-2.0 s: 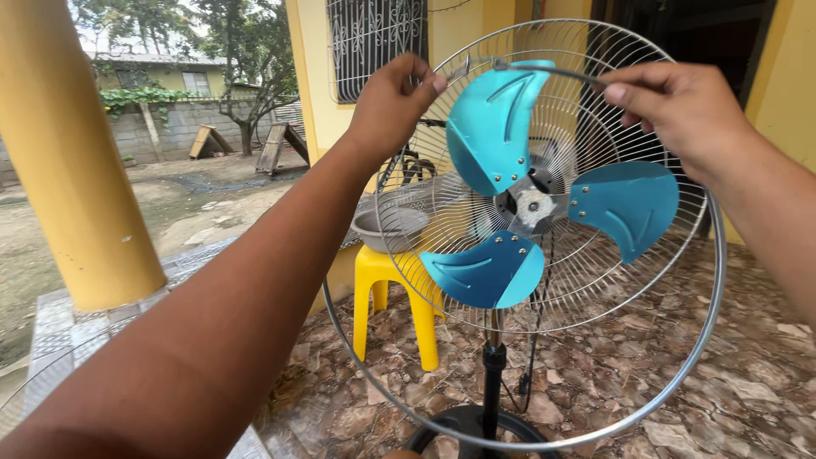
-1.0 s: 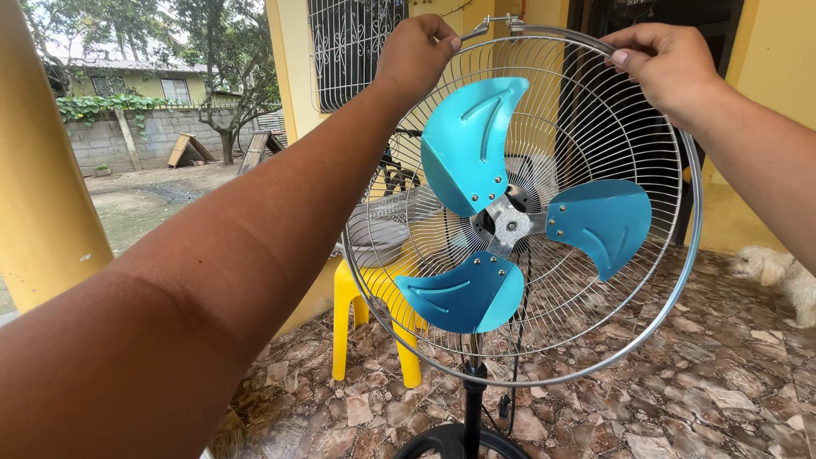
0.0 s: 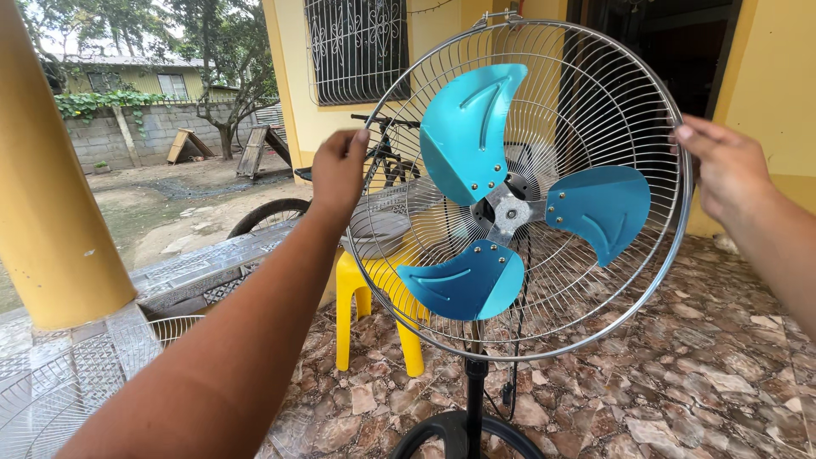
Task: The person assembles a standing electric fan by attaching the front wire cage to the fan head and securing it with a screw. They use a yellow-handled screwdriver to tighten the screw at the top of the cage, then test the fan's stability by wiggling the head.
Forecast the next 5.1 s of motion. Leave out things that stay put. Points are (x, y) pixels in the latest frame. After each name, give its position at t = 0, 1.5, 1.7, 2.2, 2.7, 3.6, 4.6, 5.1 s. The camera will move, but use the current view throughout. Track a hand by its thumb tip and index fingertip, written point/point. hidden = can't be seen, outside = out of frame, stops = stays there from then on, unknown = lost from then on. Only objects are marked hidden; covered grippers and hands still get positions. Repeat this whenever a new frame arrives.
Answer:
left hand: (366, 133)/(364, 136) (375, 280)/(367, 277) (385, 298)/(380, 297) (395, 308)/(389, 303) (392, 306)/(389, 306) (394, 304)/(387, 307) (399, 309)/(390, 305) (392, 303)/(386, 303)
right hand: (680, 129)/(677, 120) (637, 275)/(633, 283) (598, 312)/(593, 318) (574, 329)/(572, 328) (576, 334)/(574, 328) (592, 324)/(590, 323) (601, 312)/(594, 312) (595, 319)/(593, 321)

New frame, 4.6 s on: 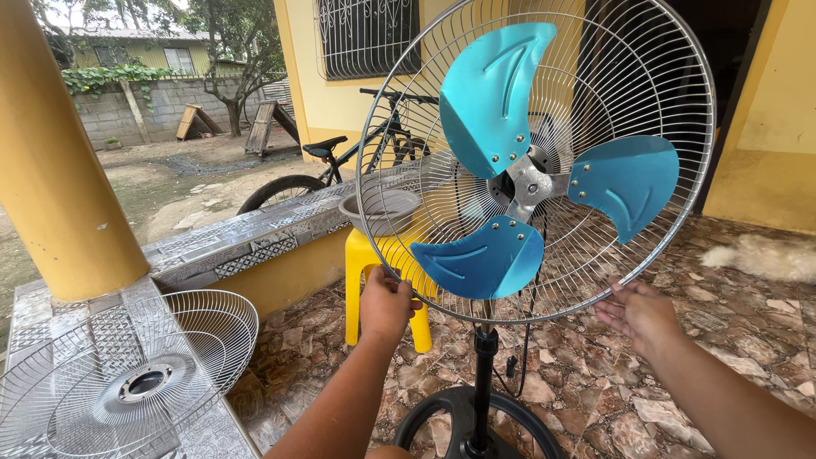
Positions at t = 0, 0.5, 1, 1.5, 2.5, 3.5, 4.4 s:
thin metal clamp ring: (537, 150) (539, 152) (537, 151) (538, 152) (519, 175) stops
front wire fan cage with black hub: (144, 381) (144, 381) (144, 381) (144, 381) (114, 394) (75, 299) (35, 176)
left hand: (407, 284)/(398, 280) (400, 277)/(394, 277) (401, 282)/(395, 278) (400, 280)/(392, 273) (242, 358)/(229, 352) (3, 321)/(15, 313) outside
right hand: (615, 289)/(608, 289) (609, 296)/(606, 299) (609, 295)/(603, 296) (639, 271)/(665, 270) (279, 366)/(265, 346) (234, 368)/(233, 347) (326, 213)/(293, 245)

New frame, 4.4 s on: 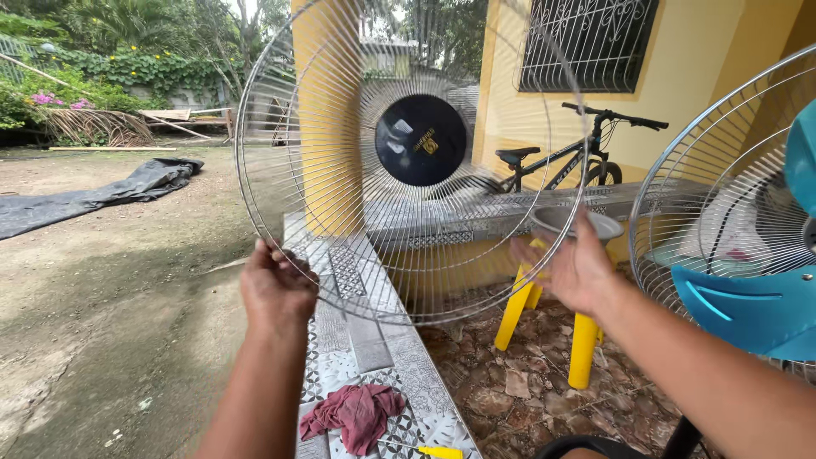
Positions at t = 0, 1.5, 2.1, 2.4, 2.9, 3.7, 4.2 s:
thin metal clamp ring: (791, 217) (791, 217) (791, 217) (791, 217) (810, 214) stops
front wire fan cage with black hub: (418, 143) outside outside outside outside outside outside
left hand: (258, 241)/(269, 248) (594, 184)/(586, 215) (606, 201)/(608, 220) (609, 206)/(609, 228) (606, 193)/(607, 216) (602, 196)/(594, 198) (603, 192)/(593, 196)
right hand: (584, 216)/(537, 236) outside outside outside outside outside outside

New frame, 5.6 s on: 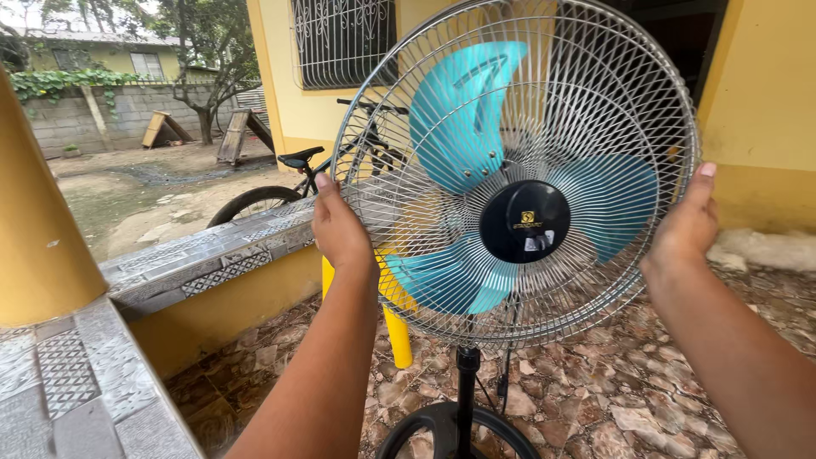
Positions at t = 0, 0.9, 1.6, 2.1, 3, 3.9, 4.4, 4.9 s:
left hand: (325, 182)/(334, 186) (371, 184)/(336, 187) (364, 180)/(330, 196) (361, 182)/(333, 190) (359, 179)/(331, 183) (355, 176)/(330, 181) (354, 171)/(331, 187) (354, 162)/(333, 192)
right hand: (714, 169)/(691, 183) (717, 188)/(683, 185) (692, 232)/(676, 215) (695, 233)/(675, 215) (697, 217)/(670, 206) (686, 218)/(670, 214) (694, 222)/(682, 214) (703, 223)/(684, 216)

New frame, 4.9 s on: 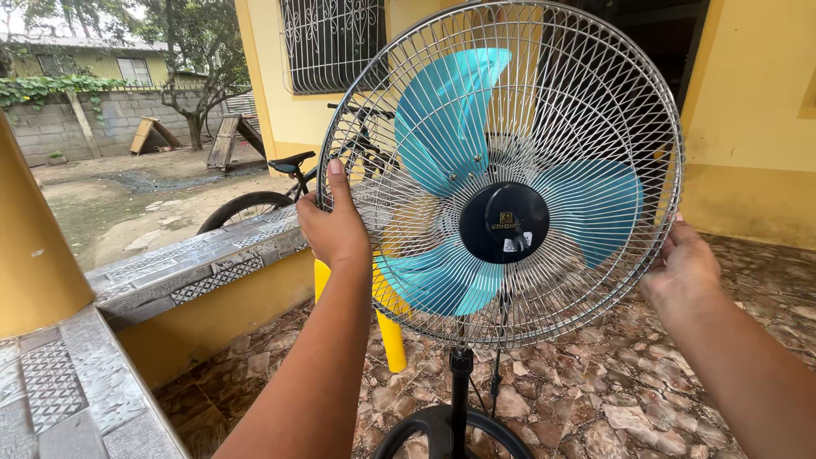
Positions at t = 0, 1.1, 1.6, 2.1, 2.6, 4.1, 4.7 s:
thin metal clamp ring: (498, 172) (500, 168) (508, 169) (504, 171) (507, 175) (501, 184) (518, 169)
front wire fan cage with black hub: (504, 215) (502, 216) (505, 217) (505, 215) (523, 209) stops
yellow-handled screwdriver: hidden hidden hidden hidden outside outside (267, 95)
left hand: (338, 165)/(319, 196) (331, 166)/(312, 196) (332, 168)/(314, 196) (307, 211)/(289, 222) (237, 423)/(235, 444) outside (279, 92)/(259, 85)
right hand: (682, 220)/(664, 213) (626, 314)/(610, 328) (480, 346)/(472, 347) (482, 346)/(468, 347) (491, 346)/(478, 345) stops

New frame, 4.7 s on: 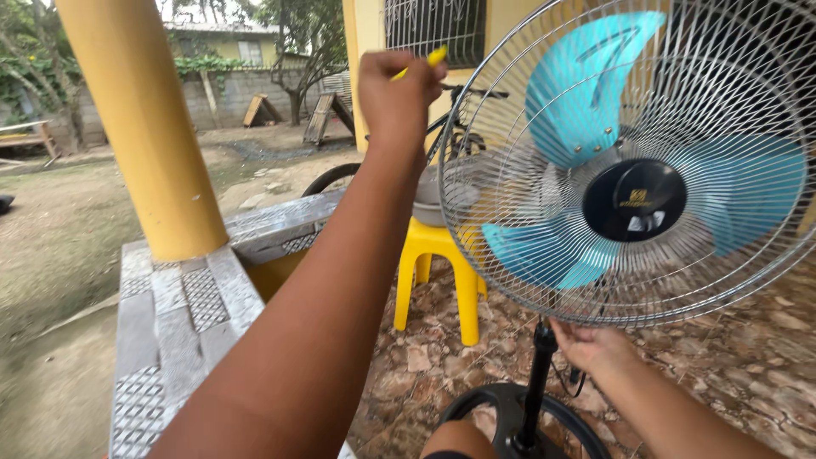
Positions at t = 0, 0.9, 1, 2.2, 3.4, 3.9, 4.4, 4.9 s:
front wire fan cage with black hub: (634, 195) (638, 198) (637, 198) (647, 198) stops
yellow-handled screwdriver: (421, 64) outside outside outside outside stops
left hand: (429, 62)/(411, 55) outside outside outside outside outside outside outside

